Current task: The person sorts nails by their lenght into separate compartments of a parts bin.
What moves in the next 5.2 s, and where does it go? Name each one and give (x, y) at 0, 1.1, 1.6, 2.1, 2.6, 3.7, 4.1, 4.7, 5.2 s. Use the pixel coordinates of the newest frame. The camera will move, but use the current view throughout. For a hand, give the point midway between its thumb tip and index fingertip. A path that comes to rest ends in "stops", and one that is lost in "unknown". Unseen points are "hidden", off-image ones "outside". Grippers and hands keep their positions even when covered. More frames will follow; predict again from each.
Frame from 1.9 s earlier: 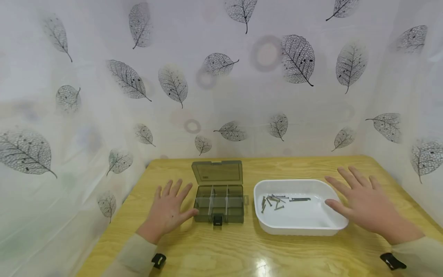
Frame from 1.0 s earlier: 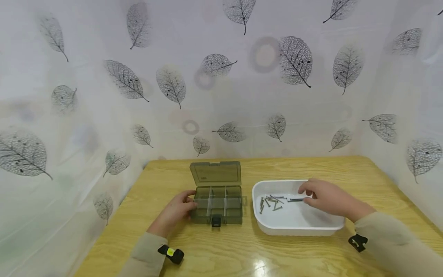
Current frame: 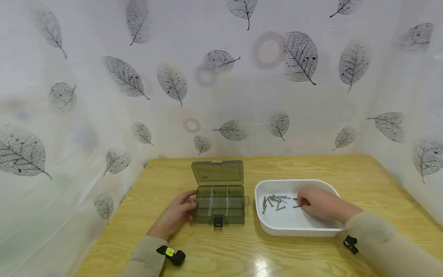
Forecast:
long dark nail: (298, 206) (287, 200) (261, 198) (240, 196) (238, 212) stops
right hand: (301, 207) (288, 201) (260, 198) (239, 197) (238, 199) (286, 198) (299, 200) (303, 204) (303, 207)

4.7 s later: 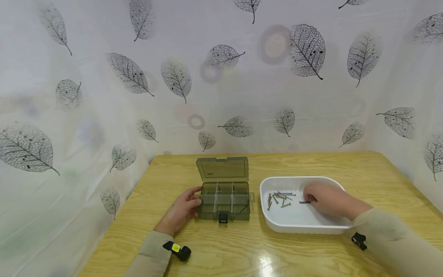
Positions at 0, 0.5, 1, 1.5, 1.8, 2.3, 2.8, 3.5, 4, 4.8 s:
long dark nail: (306, 202) (306, 204) (303, 199) (290, 197) (278, 198) (254, 199) (242, 197) (237, 208) stops
right hand: (309, 202) (309, 205) (305, 202) (290, 197) (276, 197) (248, 196) (240, 197) (257, 195) (283, 196) (307, 202)

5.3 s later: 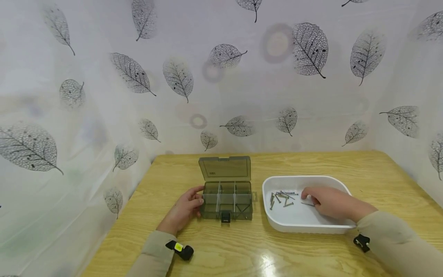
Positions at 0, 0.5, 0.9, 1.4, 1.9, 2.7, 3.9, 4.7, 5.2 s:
long steel nail: (308, 204) (307, 201) (297, 197) (277, 192) (250, 185) (244, 190) stops
long steel nail: (291, 194) (291, 194) (291, 194) (291, 194) (291, 194) (291, 194) (291, 194) (298, 197) (300, 204)
right hand: (308, 202) (305, 202) (297, 197) (276, 192) (249, 184) (246, 182) (296, 195) (303, 203) (309, 206)

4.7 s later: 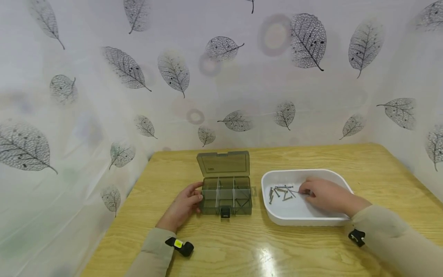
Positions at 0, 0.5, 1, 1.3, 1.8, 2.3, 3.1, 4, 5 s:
long steel nail: (297, 192) (299, 198) (301, 196) (296, 192) (276, 190) (255, 178) (240, 178) (242, 187) (242, 187)
right hand: (301, 197) (308, 200) (306, 198) (295, 193) (273, 188) (254, 177) (241, 179) (272, 182) (290, 189)

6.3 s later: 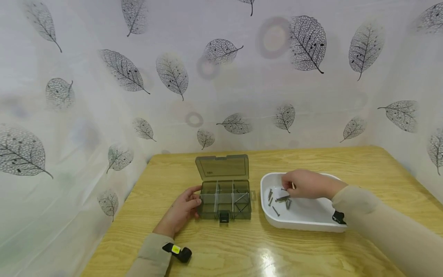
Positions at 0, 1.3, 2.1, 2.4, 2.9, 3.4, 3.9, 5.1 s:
long steel nail: (285, 189) (251, 193) (241, 198) stops
long steel nail: (282, 198) (282, 198) (282, 198) (282, 198) (282, 198) (282, 198) (284, 195) (300, 204)
right hand: (289, 191) (253, 193) (243, 194) (250, 193) (269, 193) (289, 196) (296, 196) (313, 205)

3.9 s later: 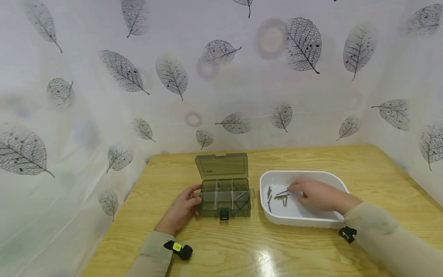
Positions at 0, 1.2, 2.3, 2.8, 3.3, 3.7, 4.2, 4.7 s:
long steel nail: (282, 192) (298, 200) (268, 190) (244, 183) (241, 185) stops
right hand: (294, 194) (310, 201) (273, 192) (247, 185) (241, 182) (249, 185) (269, 189) (284, 195)

